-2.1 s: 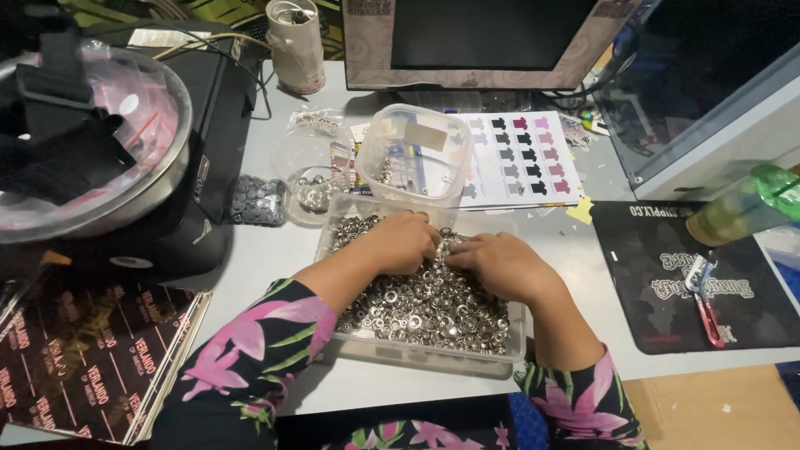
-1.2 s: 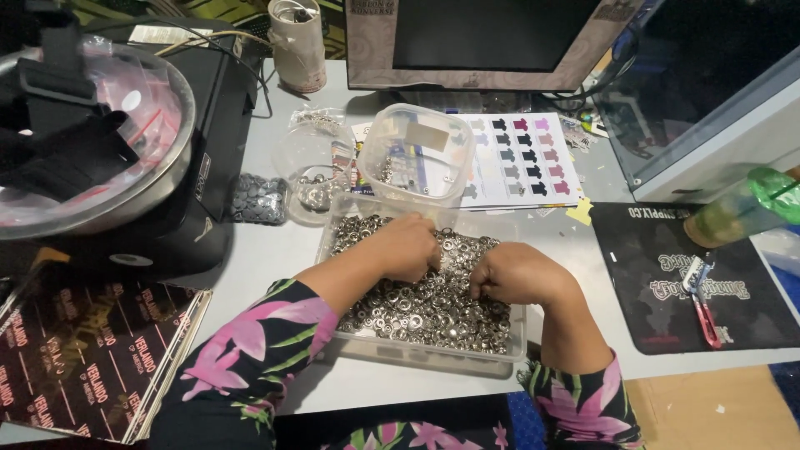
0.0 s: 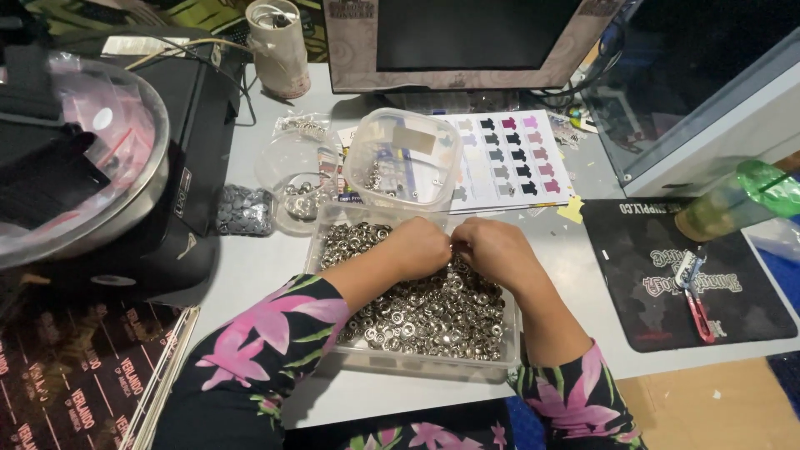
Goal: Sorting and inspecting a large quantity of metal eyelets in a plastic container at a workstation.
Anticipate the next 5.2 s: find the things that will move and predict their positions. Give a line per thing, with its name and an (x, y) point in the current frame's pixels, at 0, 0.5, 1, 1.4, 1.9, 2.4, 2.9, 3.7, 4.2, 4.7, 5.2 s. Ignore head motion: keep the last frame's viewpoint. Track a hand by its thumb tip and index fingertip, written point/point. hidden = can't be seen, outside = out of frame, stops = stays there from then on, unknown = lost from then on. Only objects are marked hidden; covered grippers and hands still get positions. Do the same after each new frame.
left hand: (438, 252)/(430, 259) (444, 258)/(437, 265) (441, 239)/(437, 248) (440, 254)/(435, 259) (449, 208)/(451, 209) (441, 207)/(434, 214) (419, 254)/(415, 255) (424, 249)/(423, 249) (415, 257)/(411, 252) (434, 251)/(427, 259) (429, 243)/(423, 251)
right hand: (466, 251)/(457, 249) (465, 251)/(456, 247) (466, 232)/(459, 227) (464, 235)/(457, 229) (468, 232)/(458, 228) (472, 250)/(463, 247) (473, 254)/(466, 257) (475, 262)/(456, 264) (476, 257)/(453, 250) stops

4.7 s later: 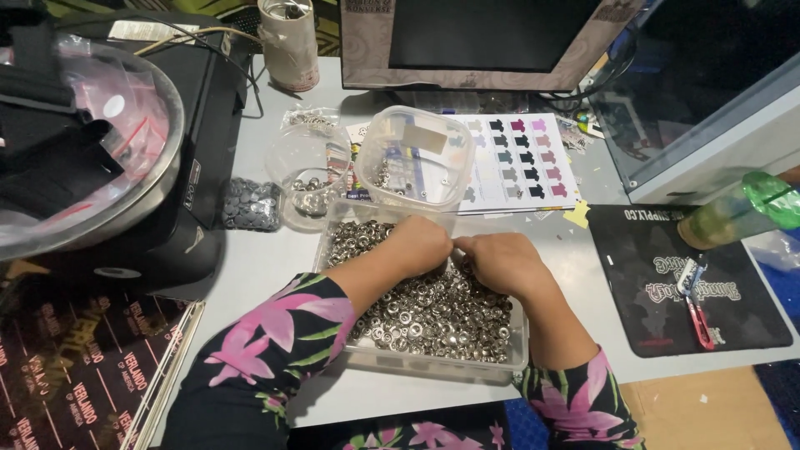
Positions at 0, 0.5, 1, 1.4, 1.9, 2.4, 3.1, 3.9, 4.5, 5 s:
left hand: (439, 250)/(432, 258) (434, 242)/(427, 249) (435, 246)/(428, 253) (446, 254)/(436, 258) (421, 178)/(413, 194) (448, 237)/(441, 244) (441, 250)/(435, 256) (439, 246)/(434, 252) (456, 206)/(451, 209) (456, 226)/(447, 234)

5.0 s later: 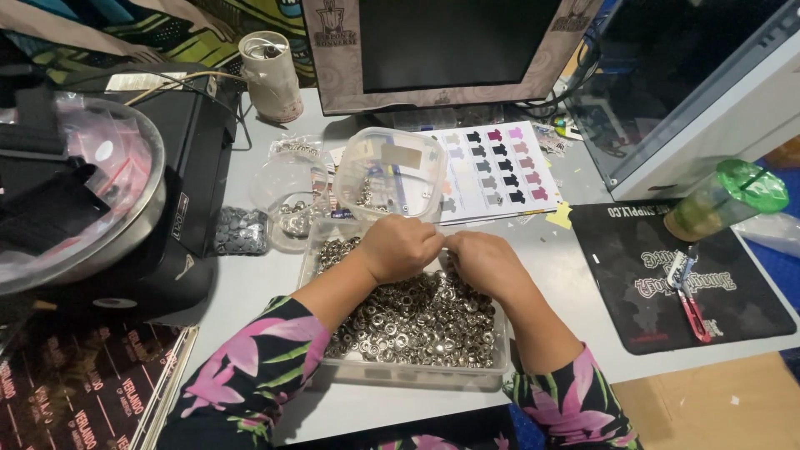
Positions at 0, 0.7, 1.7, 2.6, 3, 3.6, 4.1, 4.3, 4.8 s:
left hand: (434, 238)/(425, 246) (422, 258)/(417, 261) (424, 256)/(421, 256) (378, 238)/(369, 245) (363, 308)/(365, 286) (352, 307)/(369, 304) (353, 321)/(363, 315) (350, 291)/(360, 292) (354, 311)/(359, 323)
right hand: (455, 257)/(446, 256) (461, 255)/(447, 257) (462, 254)/(446, 255) (422, 269)/(416, 261) (402, 318)/(369, 294) (435, 293)/(424, 296) (455, 286)/(442, 294) (448, 265)/(438, 272) (426, 306)/(403, 316)

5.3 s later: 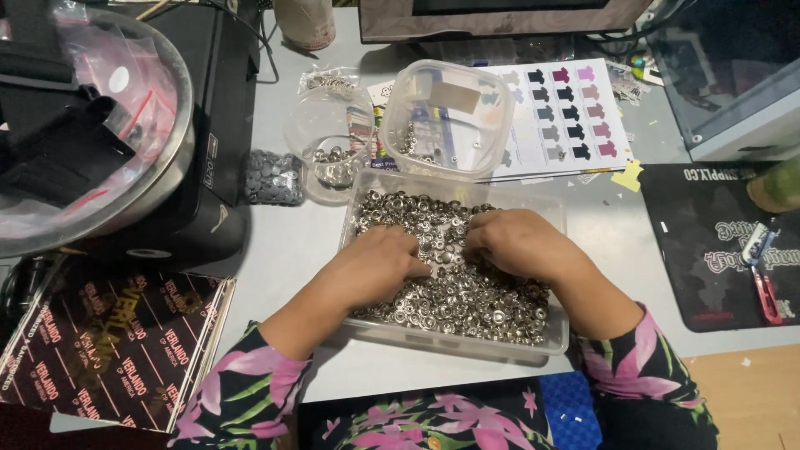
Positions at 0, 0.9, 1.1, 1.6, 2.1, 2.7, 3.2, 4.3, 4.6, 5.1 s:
small silver metal eyelet: hidden hidden (423, 226) (414, 147) hidden hidden hidden hidden hidden hidden
left hand: (401, 272)/(421, 273) (413, 271)/(411, 276) (420, 234)/(428, 238) (410, 153)/(415, 141) (418, 266)/(426, 261) (417, 267)/(425, 261) (419, 269)/(425, 267) (419, 168)/(422, 164) (408, 268)/(413, 264) (394, 264)/(402, 259)
right hand: (484, 250)/(467, 255) (477, 252)/(466, 252) (477, 252)/(467, 253) (478, 253)/(467, 253) (477, 253)/(469, 254) (477, 253)/(468, 254) (478, 253)/(466, 253) (481, 239)/(473, 236) stops

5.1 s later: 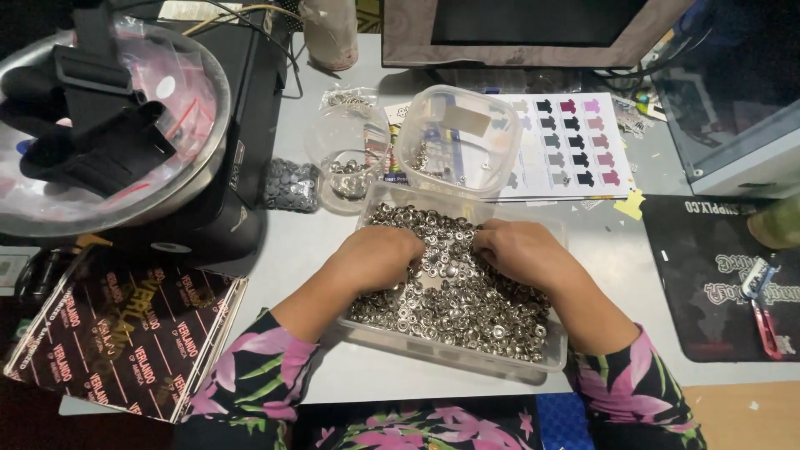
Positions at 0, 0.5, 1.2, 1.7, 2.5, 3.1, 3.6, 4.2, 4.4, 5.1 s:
left hand: (401, 272)/(409, 268) (404, 242)/(412, 251) (403, 270)/(435, 263) (406, 268)/(411, 269) (402, 260)/(408, 264) (403, 270)/(413, 272) (405, 271)/(412, 269) (406, 272)/(410, 274) (408, 263)/(419, 264) (402, 241)/(405, 243)
right hand: (487, 253)/(478, 255) (487, 253)/(472, 249) (467, 249)/(461, 252) (475, 242)/(465, 244) (435, 260)/(428, 262) (443, 251)/(434, 254) (463, 179)/(449, 177) (447, 248)/(451, 251) stops

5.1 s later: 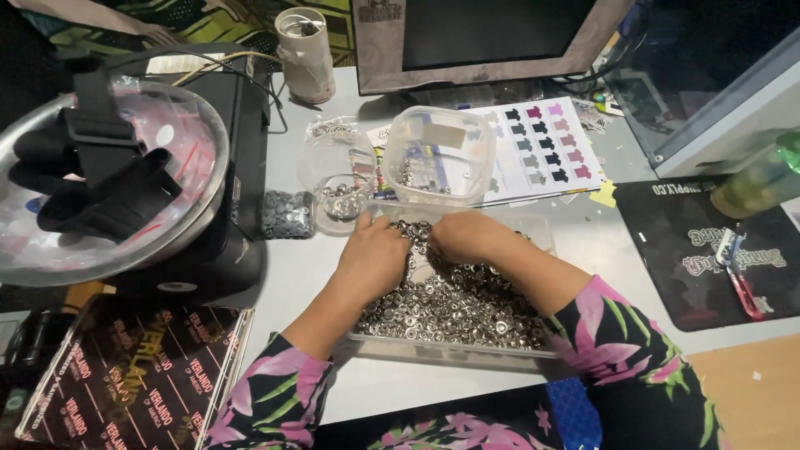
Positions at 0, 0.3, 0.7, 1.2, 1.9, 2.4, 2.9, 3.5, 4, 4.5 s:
small silver metal eyelet: hidden hidden (431, 236) (449, 171) hidden hidden hidden hidden hidden hidden
small silver metal eyelet: hidden hidden hidden hidden hidden hidden (436, 206) (447, 174) hidden hidden
left hand: (399, 251)/(402, 253) (401, 257)/(411, 256) (403, 255)/(408, 263) (398, 255)/(411, 257) (397, 252)/(395, 257) (392, 237)/(397, 246) (398, 245)/(404, 251) (398, 247)/(393, 253) (401, 247)/(398, 252) (413, 232)/(415, 234)
right hand: (447, 254)/(446, 253) (448, 255)/(449, 250) (440, 248)/(439, 249) (457, 172)/(454, 172) (422, 254)/(415, 252) (420, 257)/(420, 255) (440, 209)/(441, 206) (456, 177)/(450, 173) (443, 193)/(438, 193) (432, 238)/(429, 232)

